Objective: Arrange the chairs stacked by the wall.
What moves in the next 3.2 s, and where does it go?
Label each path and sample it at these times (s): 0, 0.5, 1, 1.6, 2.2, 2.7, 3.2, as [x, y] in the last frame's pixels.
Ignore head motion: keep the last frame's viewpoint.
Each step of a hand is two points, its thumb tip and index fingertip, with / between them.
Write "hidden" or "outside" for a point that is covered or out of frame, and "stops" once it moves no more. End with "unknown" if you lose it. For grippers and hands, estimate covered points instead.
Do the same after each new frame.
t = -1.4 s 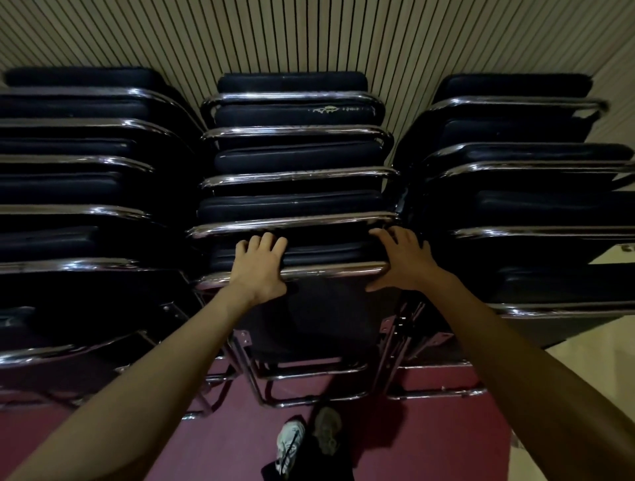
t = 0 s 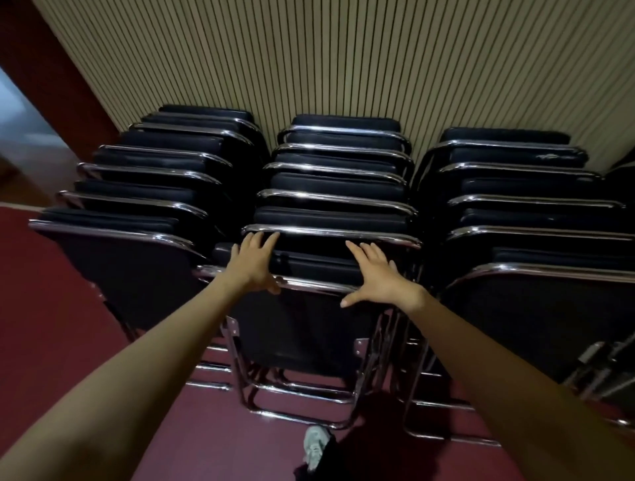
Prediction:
black folding chair with chrome frame: [301, 327] [295, 320] [306, 324] [329, 325] [324, 330] stops
left hand: [278, 292]/[275, 230] [262, 283]/[270, 253] [273, 286]/[288, 255] [312, 289]/[322, 255] [285, 283]/[300, 258] [282, 282]/[296, 258] [285, 293]/[293, 243]
right hand: [342, 306]/[348, 241] [340, 294]/[346, 268] [363, 291]/[357, 259] [400, 297]/[394, 266] [387, 298]/[379, 270] [384, 298]/[378, 269] [375, 307]/[377, 253]

